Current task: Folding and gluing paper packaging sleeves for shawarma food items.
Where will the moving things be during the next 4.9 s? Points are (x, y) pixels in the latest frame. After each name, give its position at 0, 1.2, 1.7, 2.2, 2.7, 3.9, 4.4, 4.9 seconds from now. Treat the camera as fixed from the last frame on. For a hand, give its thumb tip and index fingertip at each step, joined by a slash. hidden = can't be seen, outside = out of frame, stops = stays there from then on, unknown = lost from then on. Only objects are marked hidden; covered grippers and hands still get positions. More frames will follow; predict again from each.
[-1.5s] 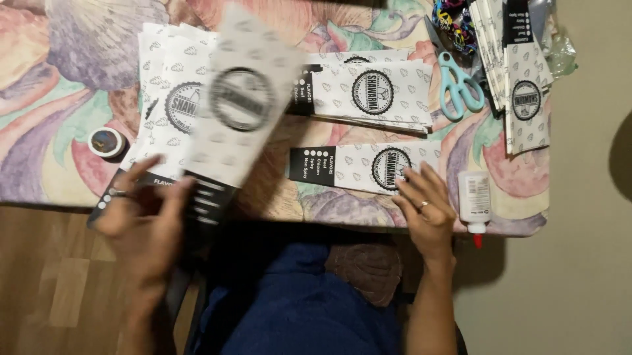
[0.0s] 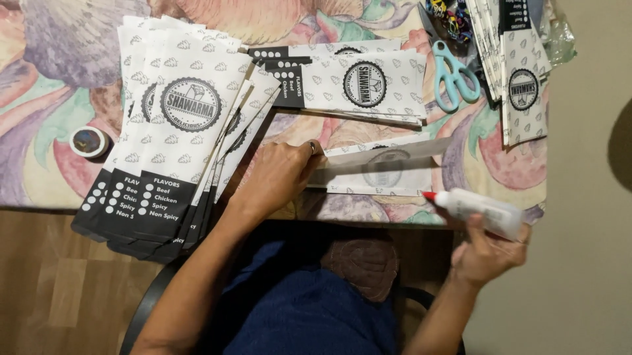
white glue bottle with red tip: (479, 212) (332, 192) (341, 216) (468, 217) hidden (506, 201) (445, 212) (454, 209)
shawarma paper sleeve: (367, 168) (370, 158) (353, 171) (355, 169) (343, 212) (349, 83) stops
shawarma paper sleeve: (184, 133) (184, 133) (184, 133) (184, 133) (184, 133) (354, 168) (362, 169) (362, 164)
left hand: (316, 163)/(315, 160) (319, 148)/(314, 150) (316, 201)/(329, 188) (323, 208)/(330, 190) (303, 219)/(299, 224) (311, 188)/(320, 178) (292, 179)/(306, 161) (301, 175)/(301, 173)
right hand: (469, 211)/(510, 212) (327, 200)/(351, 191) (345, 216)/(346, 197) (484, 213)/(486, 195) (463, 141)/(470, 129) (480, 211)/(505, 217) (434, 214)/(477, 209) (439, 211)/(486, 209)

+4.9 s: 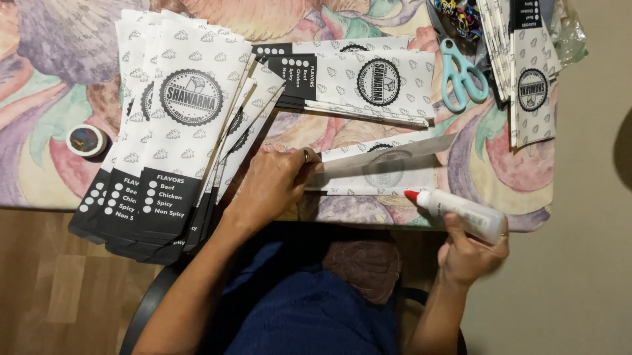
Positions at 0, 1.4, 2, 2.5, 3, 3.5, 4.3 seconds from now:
white glue bottle with red tip: (461, 213) (348, 216) (435, 230) (468, 218) (474, 202) (481, 185) (517, 215)
shawarma paper sleeve: (367, 166) (364, 168) (358, 170) (357, 170) (345, 197) (369, 125) (349, 86)
shawarma paper sleeve: (185, 126) (185, 126) (185, 126) (185, 126) (185, 126) (174, 134) (364, 167)
left hand: (306, 176)/(306, 174) (315, 192)/(324, 183) (305, 207)/(320, 196) (324, 206)/(323, 194) (302, 229)/(300, 217) (148, 180)/(128, 173) (321, 188)/(324, 175)
right hand: (445, 213)/(493, 213) (350, 225)/(354, 190) (446, 224)/(451, 205) (480, 211)/(474, 196) (462, 140)/(466, 129) (399, 151)/(390, 144) (505, 224)/(530, 204)

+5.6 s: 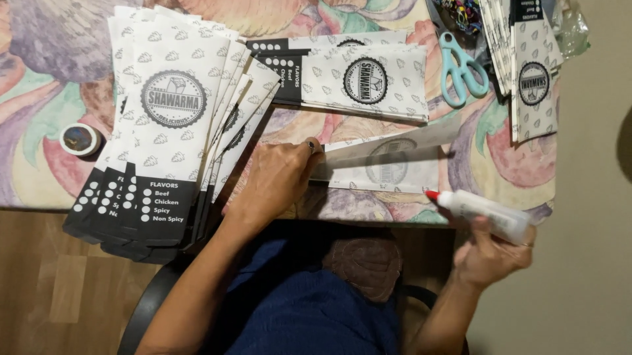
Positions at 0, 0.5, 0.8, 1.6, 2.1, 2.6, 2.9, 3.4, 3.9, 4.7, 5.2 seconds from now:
white glue bottle with red tip: (486, 215) (492, 215) (431, 203) (466, 189) (483, 180) stops
left hand: (316, 155)/(311, 156) (313, 153)/(311, 154) (308, 158)/(308, 151) (322, 185)/(320, 181) (320, 181)/(321, 184) (319, 181)/(322, 184) (320, 182)/(322, 185) (322, 190)/(323, 186) (333, 175)/(326, 169) (372, 178)/(368, 144) (347, 217)/(312, 154)
right hand: (480, 211)/(506, 219) (490, 210)/(510, 228) (421, 207)/(466, 200) (475, 190)/(497, 187) (423, 191)/(423, 189) (414, 190)/(414, 189) (415, 190)/(416, 190) (385, 218)/(399, 189) (401, 178)/(408, 175) (394, 166)/(428, 133) (394, 169)/(428, 135)

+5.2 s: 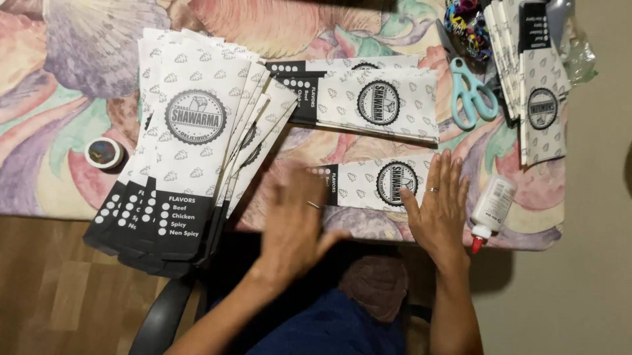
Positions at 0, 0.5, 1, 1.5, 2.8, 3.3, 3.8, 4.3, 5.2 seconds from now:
white glue bottle with red tip: (493, 207) (493, 207) (493, 207) (493, 207) (488, 209) (494, 226) (487, 223) (498, 226) (334, 203)
shawarma paper sleeve: (373, 183) (370, 182) (370, 182) (368, 186) (363, 107) stops
shawarma paper sleeve: (192, 146) (192, 146) (192, 146) (192, 146) (371, 168) (371, 175) (377, 172) (380, 167) (380, 167)
left hand: (355, 235)/(323, 172) (341, 222)/(337, 197) (326, 201)/(327, 202) (350, 240)/(354, 200) (325, 190)/(342, 175) (313, 183)/(321, 176) (325, 170)/(322, 172) (325, 166)/(323, 167) (322, 162)/(322, 164)
right hand: (402, 189)/(436, 156) (407, 190)/(436, 155) (407, 197)/(435, 158) (428, 193)/(441, 155) (481, 212)/(516, 199) (489, 227)/(516, 228) (483, 223)/(515, 226) (491, 227)/(527, 230) (315, 207)/(340, 195)

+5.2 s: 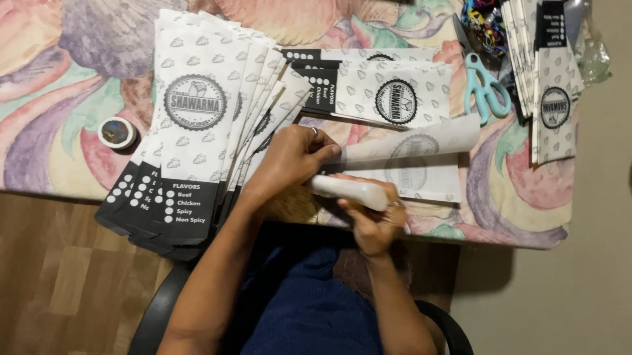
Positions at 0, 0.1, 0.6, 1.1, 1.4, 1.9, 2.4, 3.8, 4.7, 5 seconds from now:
white glue bottle with red tip: (349, 191) (348, 187) (491, 192) (497, 194) stops
shawarma paper sleeve: (392, 160) (393, 159) (380, 167) (380, 169) (381, 169) (381, 169) (381, 170) (377, 180) (374, 106) (372, 86)
shawarma paper sleeve: (193, 133) (193, 133) (193, 133) (193, 133) (193, 133) (193, 133) (193, 133) (193, 133) (234, 116) (375, 153)
left hand: (335, 151)/(335, 154) (333, 153)/(333, 154) (335, 191)/(341, 182) (337, 186)/(338, 186) (332, 185)/(338, 187) (346, 198)/(356, 188) (339, 200)/(358, 184) (340, 192)/(303, 148) (196, 161)/(171, 136) (190, 148)/(176, 141)
right hand: (327, 196)/(352, 185) (337, 194)/(358, 183) (501, 184)/(525, 176) (431, 200)/(429, 197) (432, 200)/(431, 198) (401, 209)/(405, 196) (441, 207)/(449, 201) (394, 212)/(450, 161) (392, 142)/(387, 126) (418, 192)/(400, 181)

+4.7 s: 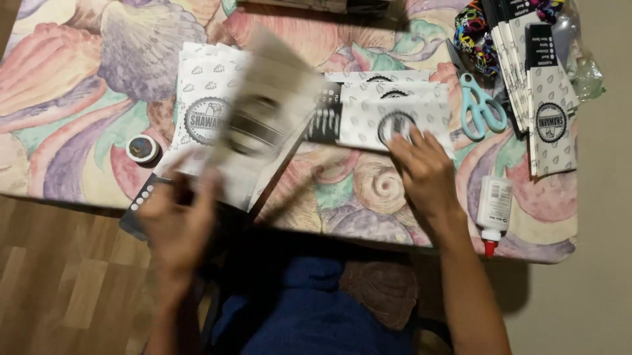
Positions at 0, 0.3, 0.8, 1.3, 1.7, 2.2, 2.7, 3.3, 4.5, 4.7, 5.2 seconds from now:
white glue bottle with red tip: (494, 209) (494, 209) (491, 218) (544, 230) (537, 226) (509, 215) (509, 217) (387, 200) (496, 225) (503, 219) (502, 198)
shawarma paper sleeve: (375, 123) (374, 105) stops
shawarma paper sleeve: (247, 133) (377, 167) (381, 170) (381, 170) (387, 169) (388, 159) (385, 158) (385, 155) (379, 172) (380, 173) (389, 146)
left hand: (213, 172)/(191, 150) (207, 160)/(195, 155) (344, 193)/(353, 177) (328, 190)/(349, 172) (332, 166)/(333, 168) (337, 150)/(328, 166) (335, 148)/(332, 158) (338, 140)/(328, 152) (357, 201)/(351, 191) (362, 178)/(350, 154) (351, 151)/(355, 151)
right hand: (393, 156)/(387, 141) (419, 203)/(401, 193) (477, 218)/(496, 210) (541, 231)/(562, 231) (533, 221)/(565, 226) (504, 208)/(526, 224) (506, 211)/(530, 232) (372, 203)/(399, 197) (515, 223)/(503, 202) (501, 210)/(505, 212) (489, 188)/(510, 181)

